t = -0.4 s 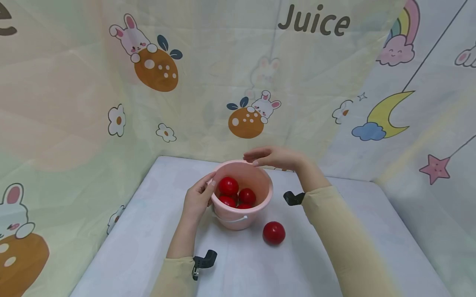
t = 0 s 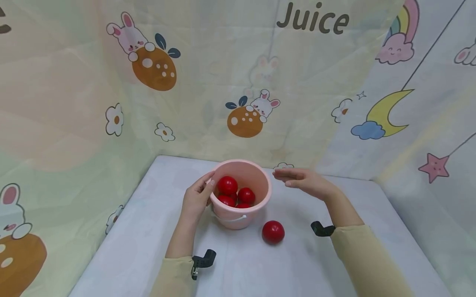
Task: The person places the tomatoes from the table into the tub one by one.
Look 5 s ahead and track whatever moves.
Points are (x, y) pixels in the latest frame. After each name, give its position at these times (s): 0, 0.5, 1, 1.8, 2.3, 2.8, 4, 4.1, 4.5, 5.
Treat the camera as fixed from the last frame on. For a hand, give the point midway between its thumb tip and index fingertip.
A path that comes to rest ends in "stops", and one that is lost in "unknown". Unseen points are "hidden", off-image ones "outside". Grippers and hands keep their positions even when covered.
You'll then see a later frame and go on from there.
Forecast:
red tomato: (273, 232) (273, 232) (274, 232) (274, 231) (277, 220) (286, 189) (233, 173) (230, 177) (226, 180) (229, 186)
right hand: (281, 178) (276, 221) (274, 229) (275, 230) (278, 219) (287, 189) (232, 172) (229, 175) (225, 178) (224, 178)

